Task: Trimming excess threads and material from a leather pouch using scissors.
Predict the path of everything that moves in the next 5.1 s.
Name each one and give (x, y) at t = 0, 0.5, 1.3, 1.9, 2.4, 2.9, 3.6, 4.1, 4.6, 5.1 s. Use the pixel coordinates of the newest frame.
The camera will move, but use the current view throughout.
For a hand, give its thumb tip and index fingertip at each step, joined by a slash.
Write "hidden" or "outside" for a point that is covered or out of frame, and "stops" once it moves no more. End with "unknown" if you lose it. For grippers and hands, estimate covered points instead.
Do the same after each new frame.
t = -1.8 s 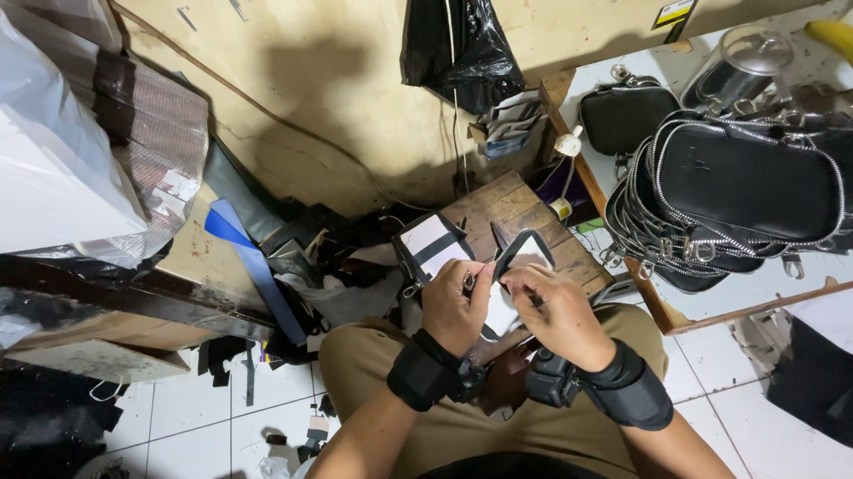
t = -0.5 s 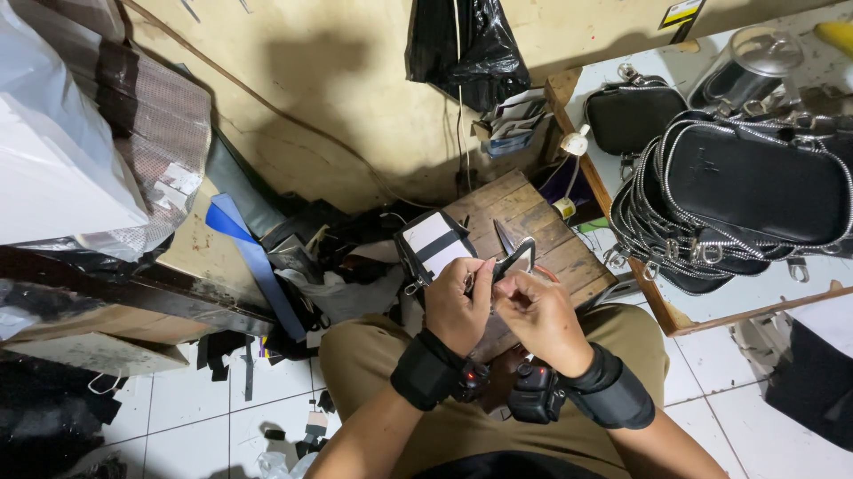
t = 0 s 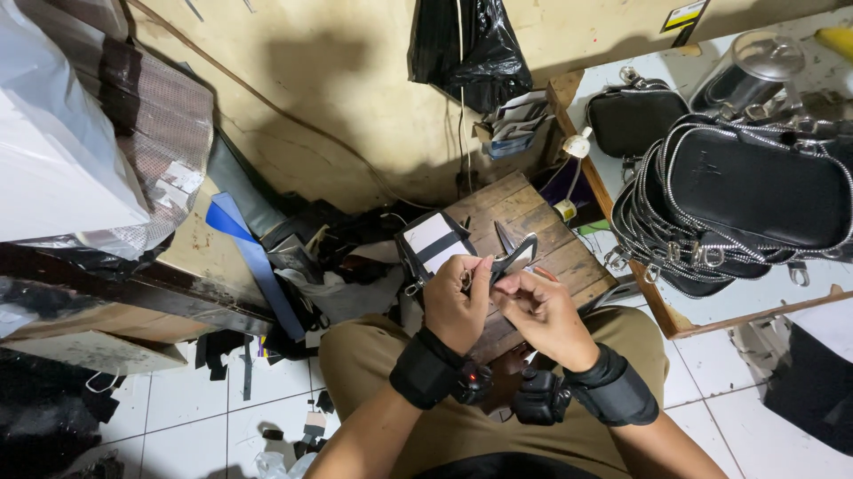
black leather pouch panel with white lining: (504, 269) (508, 269) (506, 278) (505, 272) (502, 273) (502, 265) (504, 265) (504, 266) (505, 266) (482, 248)
left hand: (491, 260)/(481, 273) (497, 264)/(489, 274) (483, 257)/(475, 273) (490, 260)/(485, 274) (481, 254)/(476, 269) (488, 256)/(482, 272) (492, 257)/(483, 272) (488, 257)/(483, 271) (497, 265)/(493, 270) (531, 338)/(515, 309)
right hand: (498, 302)/(495, 299) (499, 296)/(495, 296) (499, 313)/(481, 316) (495, 296)/(495, 292) (507, 300)/(502, 308) (500, 291)/(496, 294) (501, 301)/(493, 292) (508, 299)/(499, 296) (537, 262)/(519, 270) (532, 266)/(543, 226)

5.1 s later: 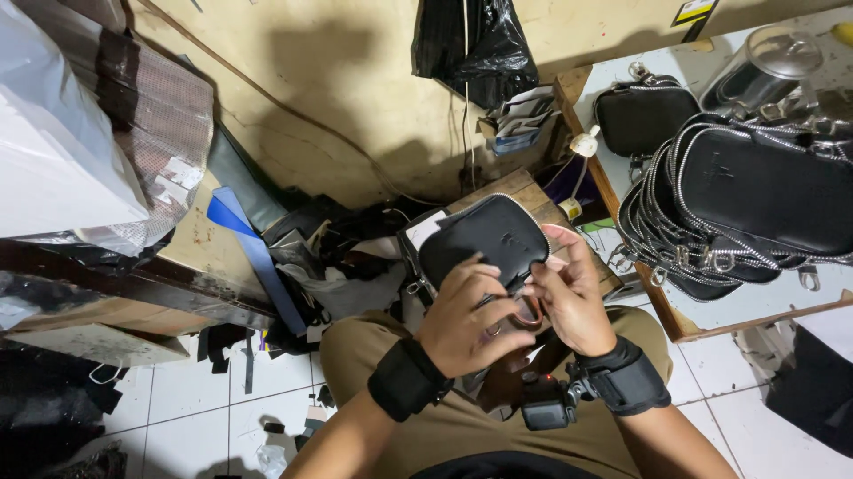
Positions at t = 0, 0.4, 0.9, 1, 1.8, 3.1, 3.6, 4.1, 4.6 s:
black leather pouch panel with white lining: (485, 246) (489, 238) (471, 231) (468, 229) (449, 213) (468, 231) stops
orange-handled scissors: (521, 270) (521, 270) (521, 270) (518, 269) (557, 264) (512, 296) (504, 297) (505, 298) (532, 279)
left hand: (534, 337)/(519, 309) (480, 276)/(465, 247) (472, 276)/(462, 252) (476, 266)/(470, 262) (449, 247)/(427, 217) (450, 241)/(438, 222) (449, 241)/(438, 220) (449, 242)/(437, 232) (445, 238)/(435, 225)
right hand: (536, 264)/(548, 223) (548, 262)/(563, 220) (524, 270)/(527, 258) (515, 294)/(522, 266) (566, 279)/(572, 241) (550, 306)/(539, 269) (543, 310)/(534, 272) (542, 309)/(535, 274) (565, 289)/(552, 258)

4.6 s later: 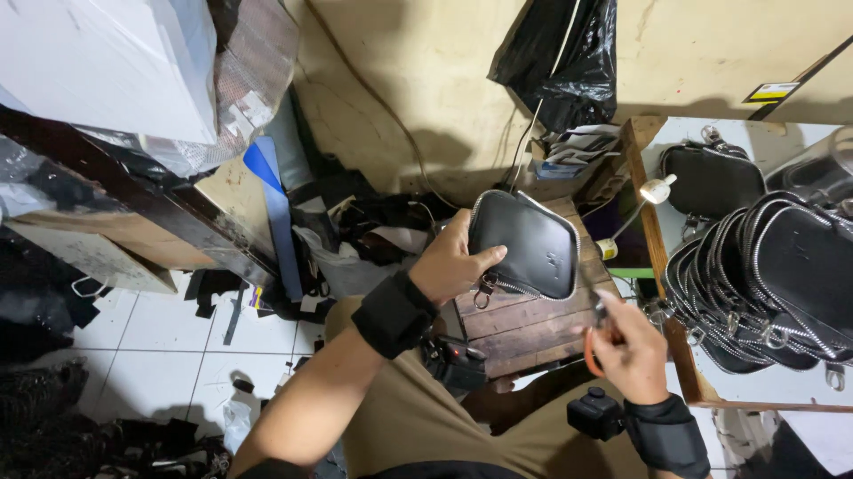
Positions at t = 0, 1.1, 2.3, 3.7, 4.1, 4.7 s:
black leather pouch panel with white lining: (524, 245) (545, 250) (563, 285) (560, 300) (546, 253) (537, 312)
orange-handled scissors: (598, 309) (576, 299) stops
left hand: (503, 246)/(494, 231) (545, 256)/(514, 230) (546, 273)/(531, 289) (541, 274)/(530, 286) (496, 237)/(503, 251) (541, 294)/(540, 242)
right hand: (600, 326)/(596, 293) (574, 294)/(616, 243) (556, 310)/(571, 291) (569, 311)/(547, 305) (589, 281)/(599, 281) (571, 296)/(561, 297)

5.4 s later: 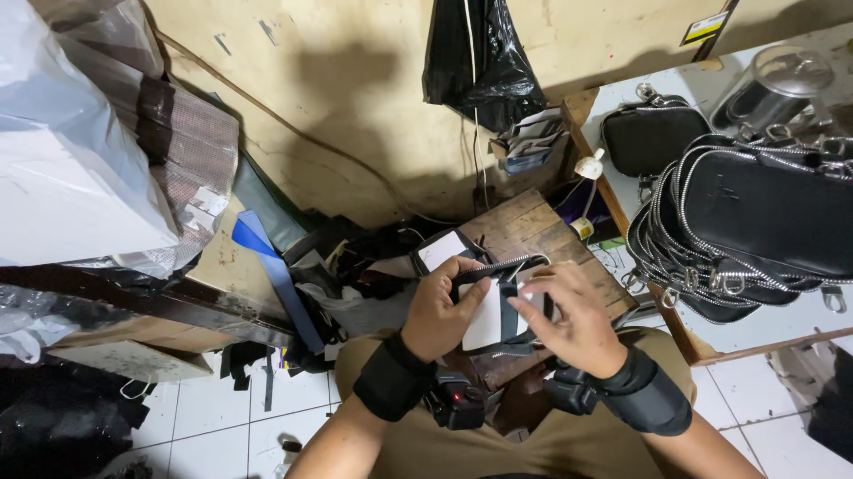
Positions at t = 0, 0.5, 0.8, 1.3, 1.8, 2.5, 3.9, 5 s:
black leather pouch panel with white lining: (501, 306) (495, 294) (495, 296) (494, 292) (497, 281) (506, 278) (497, 276) (494, 279)
left hand: (486, 280)/(484, 271) (494, 293)/(496, 287) (493, 290)/(496, 285) (493, 294)/(494, 296) (496, 296)/(497, 300) (497, 307)/(498, 294) (490, 304)/(494, 296) (498, 314)/(506, 296)
right hand: (517, 302)/(524, 292) (514, 294)/(514, 291) (514, 289)/(516, 296) (518, 293)/(513, 286) (511, 289)/(511, 298) (520, 297)/(511, 288) (518, 302)/(509, 302) (515, 299)/(508, 297)

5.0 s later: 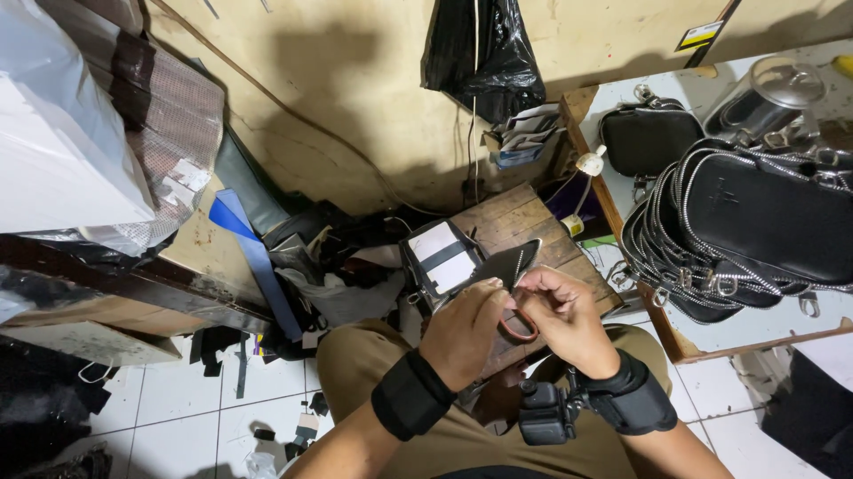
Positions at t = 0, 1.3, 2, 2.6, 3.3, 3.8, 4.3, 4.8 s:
black leather pouch panel with white lining: (496, 274) (498, 307) (491, 316) (491, 316) (490, 315) (491, 313) (485, 304) (482, 288)
left hand: (497, 309)/(507, 292) (490, 289)/(487, 283) (493, 294)/(494, 288) (486, 292)/(485, 286) (484, 290)/(484, 285) (485, 286)/(482, 282) (472, 278)/(468, 275) (448, 259)/(458, 259)
right hand: (517, 295)/(510, 292) (535, 282)/(526, 281) (531, 289)/(526, 286) (534, 287)/(527, 285) (526, 286)/(521, 286) (519, 287)/(520, 278) (521, 294)/(521, 284) (526, 320)/(506, 292)

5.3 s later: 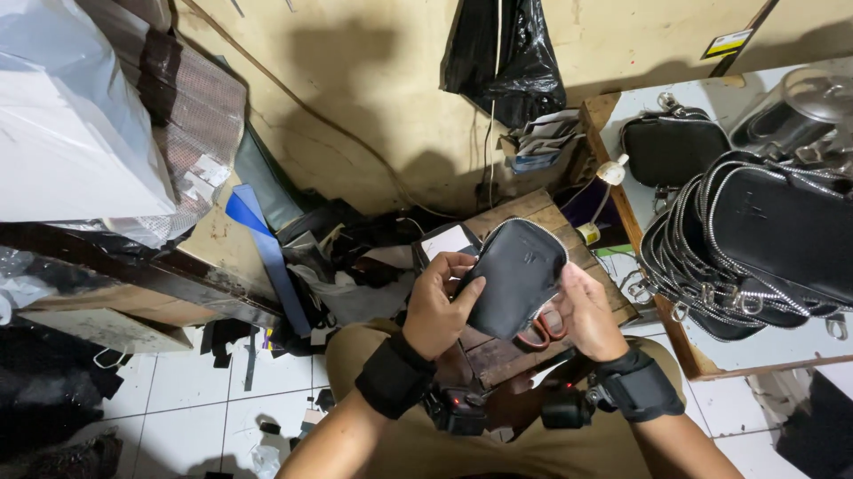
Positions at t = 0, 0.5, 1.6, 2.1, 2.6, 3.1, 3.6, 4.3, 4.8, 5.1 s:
black leather pouch panel with white lining: (513, 278) (505, 295) (496, 317) (482, 335) (477, 343) (477, 348) (478, 343) (483, 286) (503, 285) (497, 290)
orange-handled scissors: (522, 295) hidden (552, 306) (551, 326) (544, 330) (542, 333) (534, 327) (569, 254) stops
left hand: (478, 280)/(470, 261) (475, 274)/(476, 266) (478, 266)/(483, 271) (479, 296)/(481, 297) (474, 300)/(484, 294) (471, 305)/(481, 296) (465, 299)/(474, 288) (477, 317)/(506, 288) (456, 295)/(442, 287) (472, 304)/(448, 298)
right hand: (567, 261)/(542, 255) (534, 316)/(536, 285) (574, 339)/(564, 300) (574, 360)/(562, 318) (570, 357)/(560, 313) (572, 358)/(559, 313) (568, 351)/(560, 314) (535, 276)/(549, 262) (533, 279)/(547, 264) (533, 283)/(543, 267)

